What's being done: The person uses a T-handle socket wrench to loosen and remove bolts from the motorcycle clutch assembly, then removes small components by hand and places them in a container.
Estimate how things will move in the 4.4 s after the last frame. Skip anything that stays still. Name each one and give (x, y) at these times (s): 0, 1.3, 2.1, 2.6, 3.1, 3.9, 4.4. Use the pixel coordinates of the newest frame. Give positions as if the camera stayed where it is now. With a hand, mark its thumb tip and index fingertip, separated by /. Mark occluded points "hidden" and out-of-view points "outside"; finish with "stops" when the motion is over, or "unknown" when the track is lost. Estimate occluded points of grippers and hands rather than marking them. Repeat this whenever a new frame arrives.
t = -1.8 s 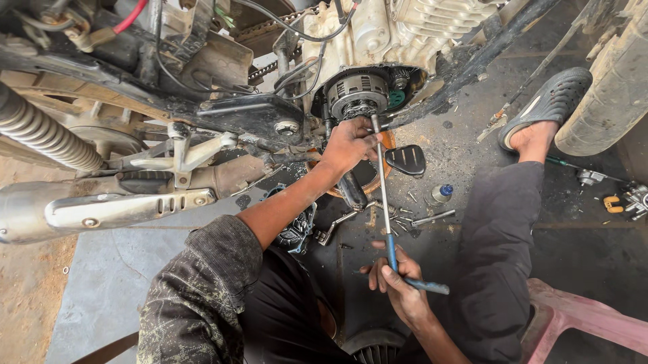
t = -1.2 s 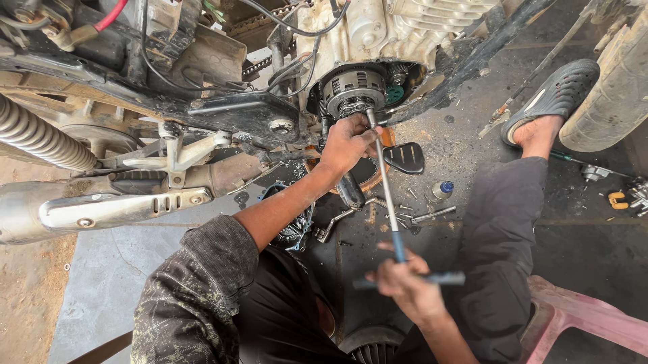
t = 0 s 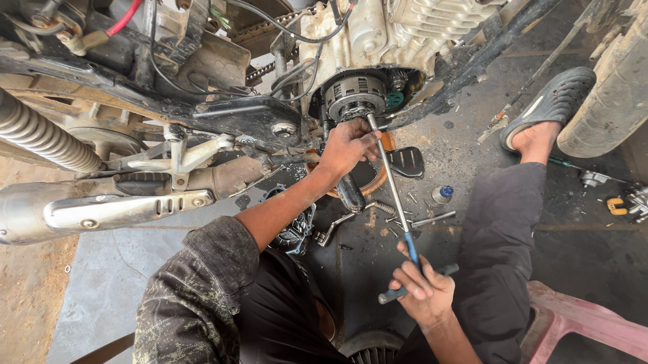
T-handle socket wrench with blue grip: (399, 207) (376, 211) (360, 208) (365, 212) (374, 212) (373, 219) (389, 212)
left hand: (378, 133)/(375, 141) (374, 135)/(372, 139) (359, 129)/(360, 136) (361, 138)/(360, 142) (361, 137)/(356, 144) (369, 152)/(365, 153) (372, 140)/(367, 147)
right hand: (431, 262)/(400, 246) (362, 265)/(373, 234) (349, 266)/(353, 246) (354, 276)/(353, 248) (398, 263)/(370, 251) (364, 274)/(368, 251) (417, 265)/(388, 250)

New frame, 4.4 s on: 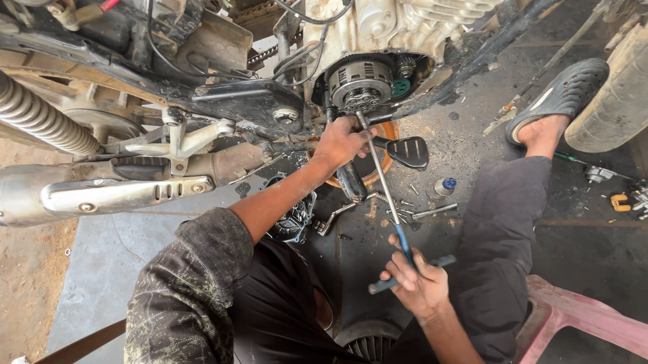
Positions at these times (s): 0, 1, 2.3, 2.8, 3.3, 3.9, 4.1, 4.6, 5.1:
T-handle socket wrench with blue grip: (391, 202) (400, 201) (382, 204) (383, 201) (377, 198) (390, 202) (389, 201) (385, 201) (400, 200)
left hand: (377, 129)/(372, 136) (381, 134)/(376, 138) (381, 134)/(379, 137) (381, 129)/(377, 134) (382, 121)/(379, 128) (387, 129)/(378, 133) (388, 125)/(381, 130) (384, 126)/(384, 128) (383, 119)/(378, 126)
right hand: (417, 257)/(388, 241) (425, 267)/(395, 245) (361, 265)/(368, 234) (380, 270)/(366, 238) (359, 265)/(360, 251) (382, 277)/(373, 250) (404, 274)/(390, 251) (380, 263)/(380, 242) (409, 278)/(394, 256)

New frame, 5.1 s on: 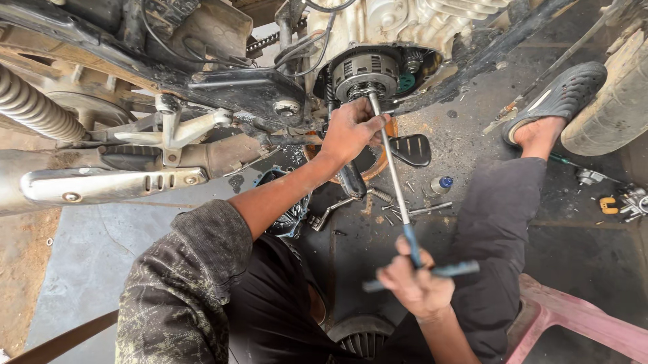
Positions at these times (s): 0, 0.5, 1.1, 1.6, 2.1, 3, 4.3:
T-handle socket wrench with blue grip: (401, 198) (373, 198) (368, 194) (376, 198) (365, 195) (376, 198) (365, 201)
left hand: (386, 115)/(379, 122) (371, 116)/(368, 122) (371, 118)/(367, 124) (373, 116)/(370, 124) (372, 118)/(368, 122) (374, 113)/(367, 123) (365, 133)/(361, 134)
right hand: (409, 277)/(394, 254) (356, 261)/(364, 241) (362, 253)/(373, 222) (386, 258)/(372, 239) (345, 255)/(351, 233) (377, 278)/(362, 252) (350, 262)/(354, 233)

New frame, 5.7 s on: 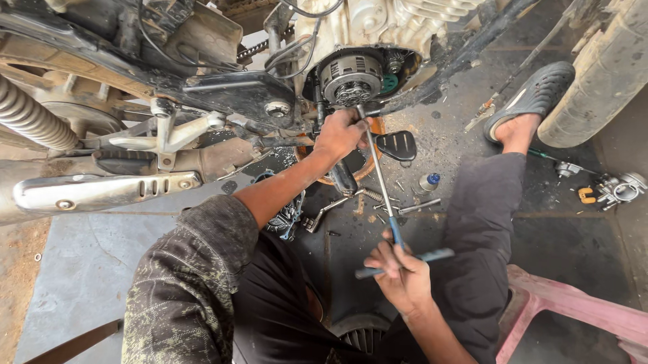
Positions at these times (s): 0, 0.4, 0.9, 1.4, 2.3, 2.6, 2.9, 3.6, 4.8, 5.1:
T-handle socket wrench with blue grip: (386, 196) (365, 196) (359, 194) (374, 193) (375, 192) (367, 189) stops
left hand: (368, 121)/(366, 130) (365, 120)/(365, 127) (364, 125)/(362, 124) (378, 118)/(367, 126) (373, 114)/(365, 120) (367, 114)/(363, 120) (362, 115)/(356, 121) (357, 116)/(347, 124) stops
right hand: (395, 247)/(383, 239) (358, 259)/(342, 243) (340, 244)/(344, 237) (356, 252)/(354, 238) (358, 258)/(356, 245) (358, 251)/(359, 236) (351, 251)/(352, 234) (363, 247)/(357, 247) (382, 246)/(357, 240) (384, 242)/(360, 238)

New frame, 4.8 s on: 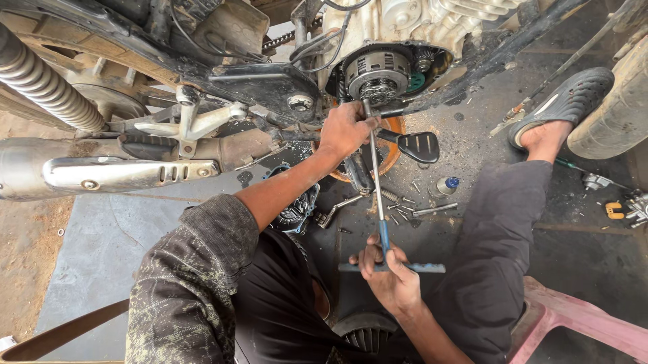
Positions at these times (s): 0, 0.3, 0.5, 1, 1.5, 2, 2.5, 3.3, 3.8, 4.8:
T-handle socket wrench with blue grip: (379, 196) (379, 195) (375, 194) (376, 198) (376, 200) (357, 217) (357, 235) stops
left hand: (377, 119)/(369, 127) (377, 118)/(365, 128) (374, 115)/(364, 124) (382, 124)/(372, 132) (380, 129)/(371, 134) (378, 146)/(370, 138) (374, 142)/(368, 135) (360, 93)/(362, 81) (356, 98)/(365, 90) (374, 103)/(364, 96)
right hand: (393, 251)/(368, 242) (396, 247)/(371, 241) (397, 244)/(371, 237) (363, 253)/(362, 232) (363, 245)/(372, 230) (367, 257)/(373, 241) (374, 281)/(373, 257) (393, 191)/(396, 179) (394, 111)/(394, 105) (394, 98)/(385, 97)

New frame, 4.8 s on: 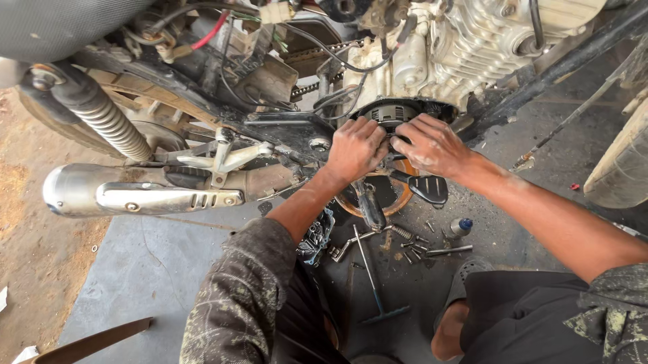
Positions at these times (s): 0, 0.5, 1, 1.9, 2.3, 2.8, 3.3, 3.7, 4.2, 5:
left hand: (385, 143)/(377, 137) (371, 150)/(363, 144) (372, 147)/(370, 144) (365, 151)/(374, 141) (367, 153)/(373, 146) (370, 147)/(369, 144) (367, 157)/(372, 150) (373, 158)/(381, 152) (379, 159)/(383, 152) (374, 158)/(376, 151)
right hand: (403, 140)/(395, 139) (402, 137)/(403, 135) (397, 136)/(399, 135) (394, 135)/(395, 131) (413, 142)/(410, 138) (410, 144)/(406, 139) (410, 145)/(406, 142) (411, 148)/(405, 143) (414, 153)/(402, 149) (400, 154)/(404, 151)

